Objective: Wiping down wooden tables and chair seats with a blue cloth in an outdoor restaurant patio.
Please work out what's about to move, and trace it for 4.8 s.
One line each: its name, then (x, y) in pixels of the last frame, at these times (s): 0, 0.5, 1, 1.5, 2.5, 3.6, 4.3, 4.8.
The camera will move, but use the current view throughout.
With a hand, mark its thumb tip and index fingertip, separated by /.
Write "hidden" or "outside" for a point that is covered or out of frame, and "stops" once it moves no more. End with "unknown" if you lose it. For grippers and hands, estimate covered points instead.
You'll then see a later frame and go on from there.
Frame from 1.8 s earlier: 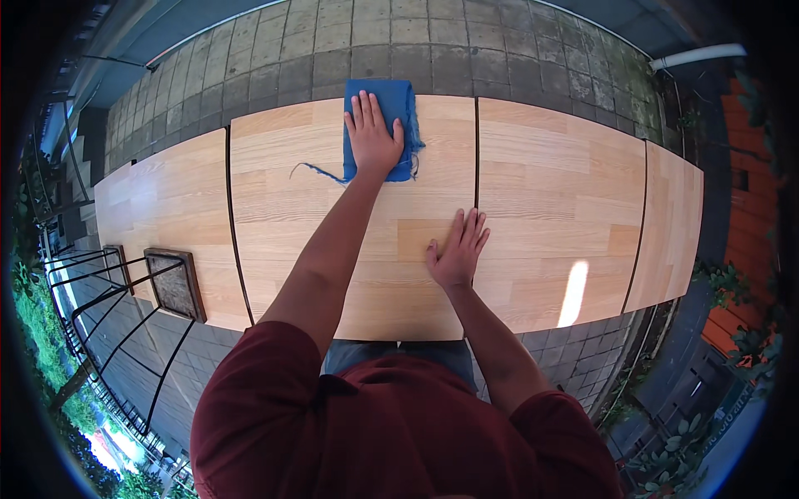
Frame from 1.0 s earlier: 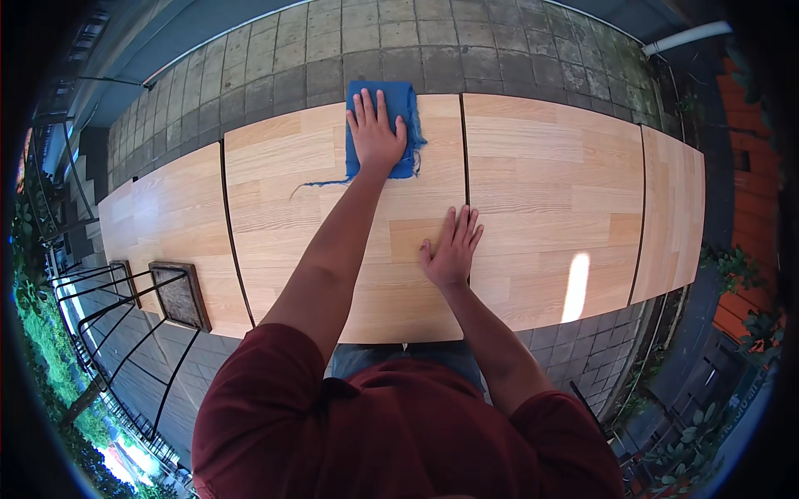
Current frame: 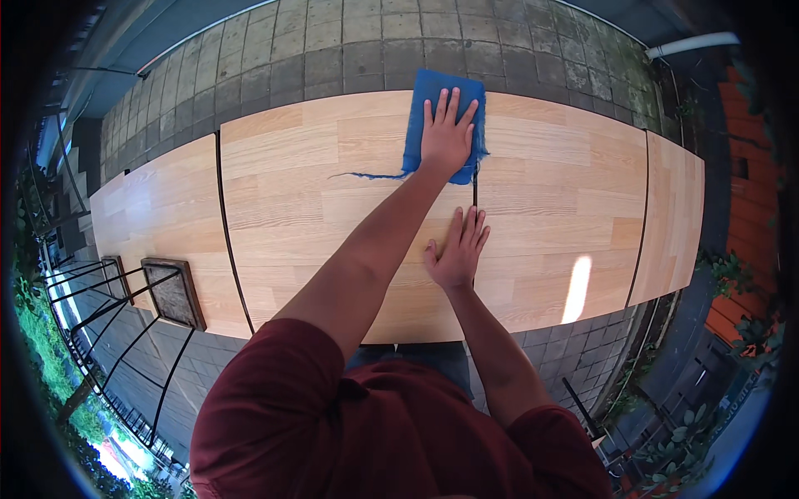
blue cloth: (446, 127) (321, 135) (249, 161) (369, 143) (270, 169) (445, 183) (272, 202) (292, 201)
left hand: (472, 124)/(476, 99) (344, 125)/(330, 97) (261, 146)/(242, 132) (398, 132)/(372, 108) (288, 164)/(273, 138) (472, 190)/(478, 164) (284, 194)/(284, 172) (305, 191)/(298, 167)
right hand: (431, 241)/(461, 208) (446, 242)/(472, 209) (450, 241)/(476, 209) (440, 241)/(469, 209) (447, 238)/(471, 206) (414, 285)/(427, 252) stops

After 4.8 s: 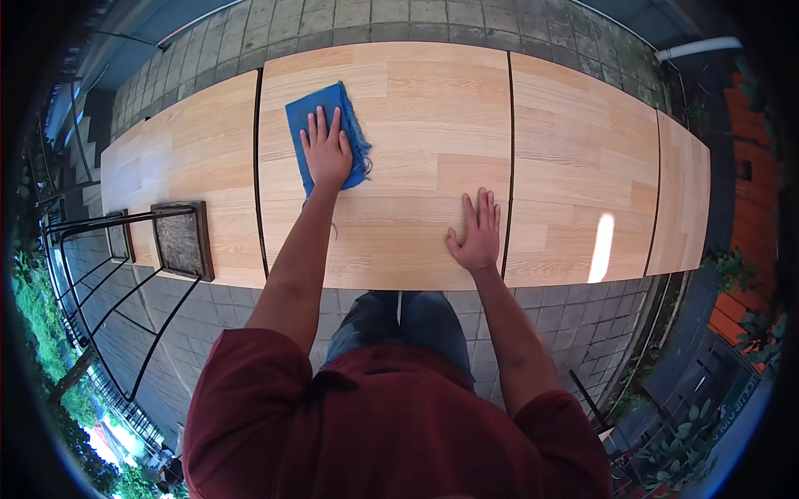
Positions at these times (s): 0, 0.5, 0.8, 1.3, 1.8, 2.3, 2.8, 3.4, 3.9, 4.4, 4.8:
blue cloth: (327, 140) (463, 151) (455, 156) (309, 171) (289, 168) (431, 168) (461, 185) (288, 188) (393, 188) (474, 209) (355, 204)
left hand: (342, 131)/(338, 107) (492, 156)/(488, 125) (482, 166)/(487, 139) (324, 166)/(318, 137) (307, 159)/(293, 136) (450, 168)/(446, 137) (483, 199)/(493, 172) (301, 178)/(290, 154) (413, 184)/(399, 156) (495, 217)/(501, 190) (378, 204)/(368, 175)
right hand: (452, 229)/(467, 194) (446, 229)/(463, 199) (457, 227)/(469, 210) (466, 224)/(475, 211) (464, 222)/(471, 208) (463, 245)/(474, 224) (463, 248)/(473, 231) (475, 246)/(482, 228) (476, 249)/(482, 231) (497, 244)/(510, 234) (486, 244)/(499, 233)

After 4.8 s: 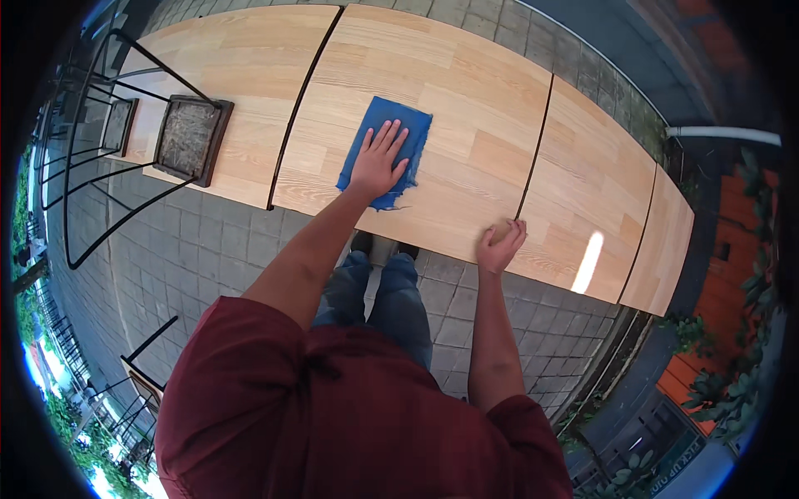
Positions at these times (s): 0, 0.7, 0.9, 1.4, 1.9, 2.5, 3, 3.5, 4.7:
blue cloth: (386, 152) (340, 165) (382, 171) (489, 235) (404, 215) (282, 224) (222, 254) (254, 180) (246, 175)
metal-legged stool with worn wooden seat: (191, 140) (191, 140) (191, 140) (191, 140) (191, 140) (191, 140) (191, 140) (191, 140) (112, 183)
left hand: (406, 159)/(408, 129) (363, 161)/(349, 134) (405, 173)/(393, 143) (499, 244)/(501, 214) (400, 243)/(426, 231) (289, 238)/(298, 213) (219, 247)/(210, 234) (210, 204)/(212, 197) (61, 131)/(59, 121)
right hand: (492, 227)/(507, 219) (397, 253)/(398, 236) (411, 276)/(410, 262) (463, 313)/(468, 300) (456, 300)/(462, 289) (339, 244)/(342, 242) (235, 225)/(242, 211) (275, 174)/(281, 162) (111, 131)/(152, 108)

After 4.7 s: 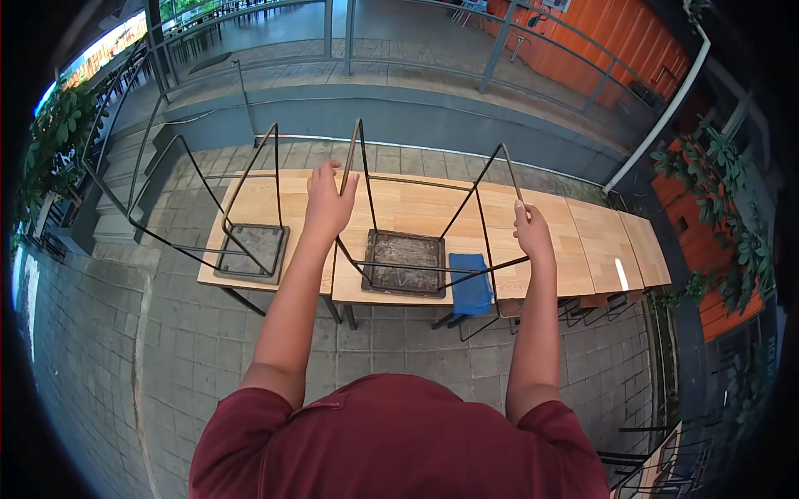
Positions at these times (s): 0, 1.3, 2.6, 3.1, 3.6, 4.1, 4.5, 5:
metal-legged stool with worn wooden seat: (406, 263) (423, 271) (404, 241) (411, 242) (408, 250) (411, 266) (423, 358) (421, 396)
left hand: (351, 176)/(336, 165) (326, 362)/(325, 347) (314, 332)/(321, 331) (353, 287)/(347, 299) (354, 323)/(352, 331) (353, 356)/(350, 363) (331, 337)/(358, 336) (387, 391)/(382, 383)
right hand: (521, 198)/(525, 200) (500, 353)/(497, 343) (453, 387)/(463, 373) (454, 386)/(464, 372) (484, 283)/(471, 291) (465, 285)/(464, 301) (499, 404)/(489, 409) (464, 378)/(465, 376)

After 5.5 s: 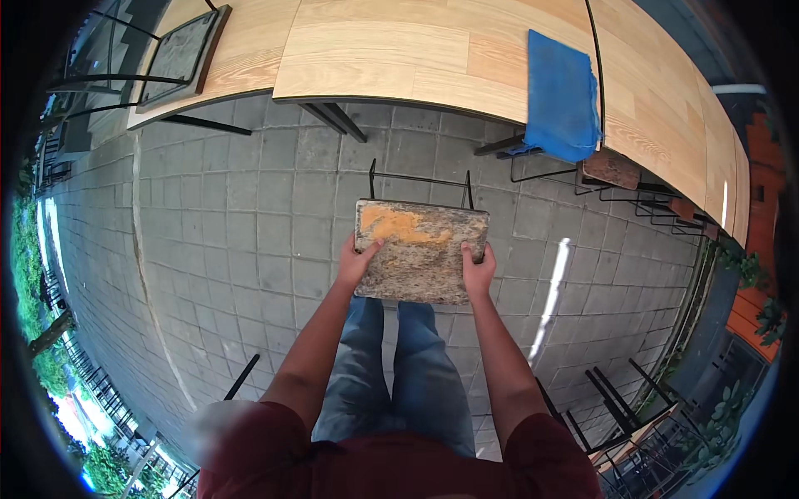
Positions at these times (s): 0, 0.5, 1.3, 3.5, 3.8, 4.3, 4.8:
blue cloth: (561, 97) (561, 97) (561, 97) (544, 99) (549, 100) (578, 120) (514, 40)
metal-legged stool with worn wooden seat: (418, 252) (413, 223) (419, 210) stops
left hand: (379, 240)/(373, 230) (386, 212)/(377, 203) (360, 268)/(360, 259) (475, 149)/(480, 153) (449, 156)/(456, 158) (442, 117)/(447, 131) outside/(435, 7)
right hand: (462, 242)/(469, 239) (456, 211)/(469, 209) (448, 308)/(453, 296) (541, 128)/(542, 138) (542, 125)/(540, 130) (573, 95)/(558, 83) (593, 96)/(602, 64)

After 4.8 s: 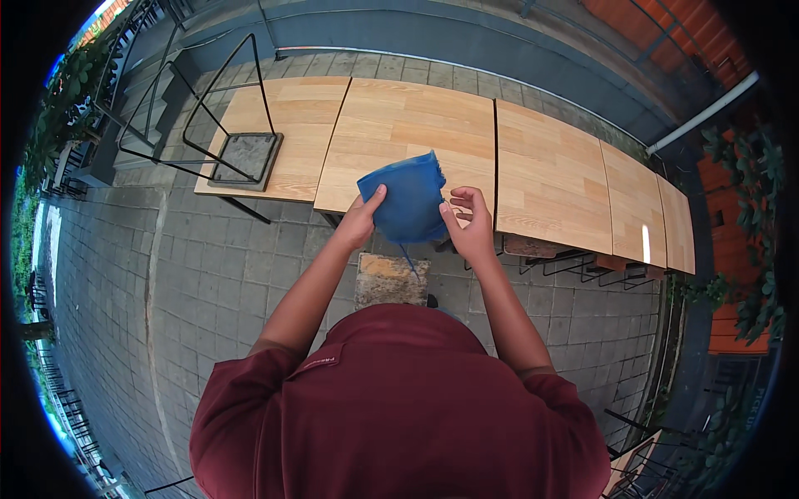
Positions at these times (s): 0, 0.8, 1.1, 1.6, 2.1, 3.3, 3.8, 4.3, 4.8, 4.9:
blue cloth: (406, 200) (365, 215) (346, 235) (336, 280) (388, 366) (380, 367) (372, 298) (387, 291) (405, 284) (410, 286)
left hand: (378, 182)/(390, 179) (357, 196)/(358, 181) (342, 222)/(342, 208) (351, 251)/(337, 242) (374, 310)/(373, 291) (371, 327)/(368, 321) (372, 295)/(370, 290) (377, 298)/(371, 309) (392, 306)/(388, 312) (389, 301)/(384, 302)
right hand: (438, 210)/(448, 195) (402, 200)/(410, 191) (385, 217)/(397, 211) (394, 249)/(410, 251) (420, 325)/(436, 324) (385, 347)/(389, 337) (393, 295)/(395, 295) (415, 296)/(417, 295) (426, 279)/(427, 282) (427, 277)/(430, 281)

